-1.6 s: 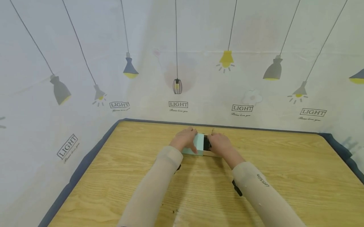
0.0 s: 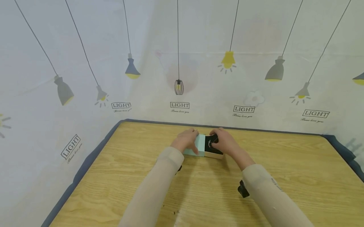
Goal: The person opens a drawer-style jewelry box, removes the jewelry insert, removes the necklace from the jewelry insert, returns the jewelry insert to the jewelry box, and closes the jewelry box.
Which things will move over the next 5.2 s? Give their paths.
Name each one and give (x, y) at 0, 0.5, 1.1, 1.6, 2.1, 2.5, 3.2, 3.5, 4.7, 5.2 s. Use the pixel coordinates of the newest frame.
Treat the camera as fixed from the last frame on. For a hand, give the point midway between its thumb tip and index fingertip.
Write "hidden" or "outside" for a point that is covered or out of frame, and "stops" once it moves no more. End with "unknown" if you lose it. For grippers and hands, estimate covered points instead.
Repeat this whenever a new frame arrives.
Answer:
black foam jewelry insert: (212, 144) (213, 143) (213, 143) (212, 143) (213, 142) (213, 138) (216, 130) (216, 129) (215, 141) (215, 146)
thin silver necklace: (210, 143) (210, 144) (209, 144) (209, 143) (209, 143) (212, 138) (214, 131) (213, 132) (217, 147) (217, 150)
left hand: (198, 142) (198, 142) (198, 141) (198, 141) (198, 141) (198, 142) (198, 141) (199, 139) (207, 133) (209, 139)
right hand: (210, 138) (213, 135) (214, 134) (212, 135) (213, 135) (218, 131) (221, 123) (221, 123) (216, 130) (214, 132)

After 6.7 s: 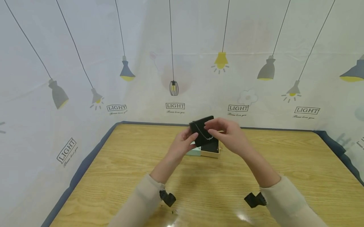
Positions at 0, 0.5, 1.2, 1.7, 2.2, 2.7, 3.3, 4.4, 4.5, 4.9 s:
black foam jewelry insert: (203, 131) (204, 131) (208, 132) (210, 135) (210, 139) (208, 143) (208, 144) (207, 148) stops
thin silver necklace: (206, 136) hidden hidden hidden hidden (215, 150) stops
left hand: (198, 129) (202, 128) (206, 132) (208, 135) (208, 138) (208, 140) (207, 141) (205, 144) stops
right hand: (206, 128) (204, 128) (205, 131) (207, 133) (208, 135) (209, 137) stops

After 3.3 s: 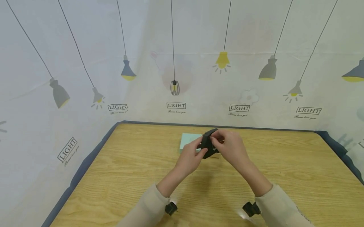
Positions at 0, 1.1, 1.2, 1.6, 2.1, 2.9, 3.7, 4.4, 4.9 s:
black foam jewelry insert: (209, 144) (208, 148) (208, 148) (208, 149) (209, 150) (210, 154) (206, 147) (203, 144) (202, 141)
left hand: (208, 141) (206, 144) (206, 144) (206, 145) (207, 146) (207, 148) (201, 143) (196, 140) (195, 137)
right hand: (210, 138) (209, 140) (209, 140) (209, 139) (210, 139) (216, 131) (224, 127) stops

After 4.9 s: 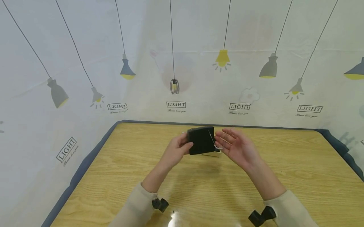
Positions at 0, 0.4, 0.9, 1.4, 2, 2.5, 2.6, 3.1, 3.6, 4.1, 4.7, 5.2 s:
black foam jewelry insert: (201, 141) (199, 140) (198, 139) (199, 141) (200, 144) (199, 145) (199, 145) (199, 147) (200, 150) (200, 151) stops
thin silver necklace: (216, 145) (213, 145) (210, 145) (208, 146) (209, 148) (209, 150) (209, 150) (210, 152) (212, 155) (214, 157) stops
right hand: (225, 129) (221, 131) (217, 134) (217, 136) (215, 137) (213, 138) (213, 138) (211, 140) (211, 144) stops

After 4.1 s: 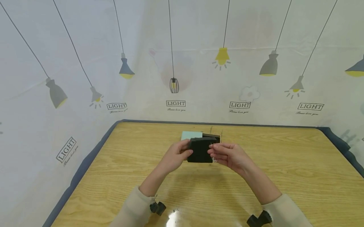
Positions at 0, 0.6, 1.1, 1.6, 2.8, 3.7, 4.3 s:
black foam jewelry insert: (200, 150) (200, 152) (200, 152) (199, 153) (199, 158) (198, 160) (198, 162)
left hand: (193, 143) (195, 145) (194, 146) (193, 148) (192, 153) (192, 155) (190, 157)

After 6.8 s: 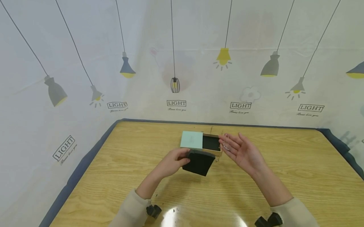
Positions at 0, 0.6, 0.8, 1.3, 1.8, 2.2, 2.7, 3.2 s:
thin silver necklace: (226, 147) (229, 143) (231, 142) (236, 140) (245, 137) (253, 135) (265, 130) (275, 132)
right hand: (229, 132) (233, 128) (236, 127) (245, 125) (256, 121) (267, 118) (281, 114) (289, 115)

